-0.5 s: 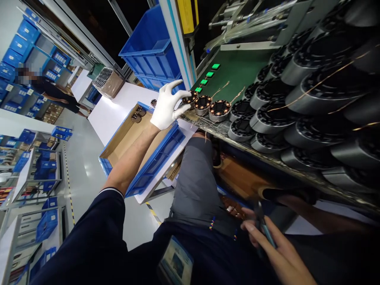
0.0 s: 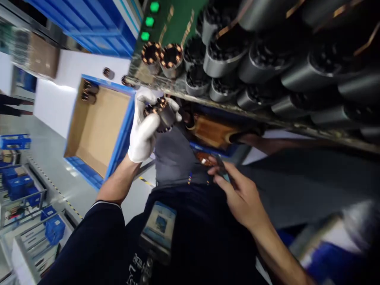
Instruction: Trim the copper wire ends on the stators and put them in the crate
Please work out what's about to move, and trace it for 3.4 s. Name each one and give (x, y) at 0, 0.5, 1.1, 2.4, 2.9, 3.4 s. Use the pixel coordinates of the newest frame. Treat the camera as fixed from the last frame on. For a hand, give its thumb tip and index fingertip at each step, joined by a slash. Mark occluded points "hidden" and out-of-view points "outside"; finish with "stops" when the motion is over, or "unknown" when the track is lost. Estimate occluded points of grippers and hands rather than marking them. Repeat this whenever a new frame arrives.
teal-handled wire cutters: (220, 166) (238, 168) (228, 147) (254, 190) (245, 187) (245, 182)
copper-wound stator: (164, 114) (207, 156) (203, 141) (220, 166) (227, 177) (225, 172)
left hand: (158, 114)/(155, 103) (228, 186)/(216, 142) (218, 149)/(209, 132) (230, 185)/(229, 172) (230, 189)/(227, 175) (234, 194)/(230, 184)
right hand: (215, 173)/(209, 162) (225, 178)/(220, 160) (216, 152)/(210, 144) (262, 198)/(238, 166) (248, 194)/(233, 163) (248, 187)/(229, 162)

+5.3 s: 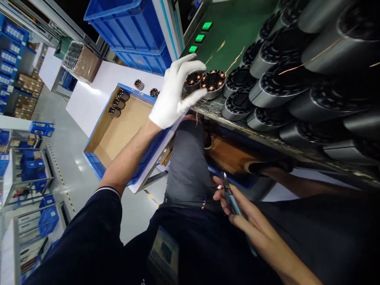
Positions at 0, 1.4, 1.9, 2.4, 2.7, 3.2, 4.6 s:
teal-handled wire cutters: (229, 194) (262, 200) (251, 178) (313, 212) (300, 235) (280, 233) (268, 227)
copper-wound stator: (192, 82) (216, 179) (217, 187) (237, 205) (235, 197) (232, 200) (245, 217)
left hand: (201, 98)/(201, 73) (271, 221)/(243, 185) (252, 209)/(237, 184) (247, 225)/(256, 198) (267, 237)/(273, 212) (254, 222)/(254, 209) (255, 229)/(279, 205)
right hand: (226, 207)/(215, 179) (247, 212)/(250, 183) (249, 188)/(232, 189) (244, 219)/(255, 200) (285, 237)/(270, 202) (297, 250)/(267, 208) (282, 240)/(259, 203)

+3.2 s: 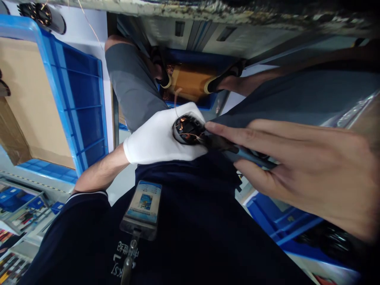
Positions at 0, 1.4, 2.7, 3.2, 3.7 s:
teal-handled wire cutters: (224, 145) (216, 142) hidden hidden (202, 121)
copper-wound stator: (189, 131) (203, 139) (16, 115) (1, 109) (12, 107)
left hand: (202, 147)/(200, 133) (207, 149)/(224, 113) (7, 108)/(6, 112) outside outside
right hand: (239, 152)/(210, 125) (228, 147)/(205, 123) unknown

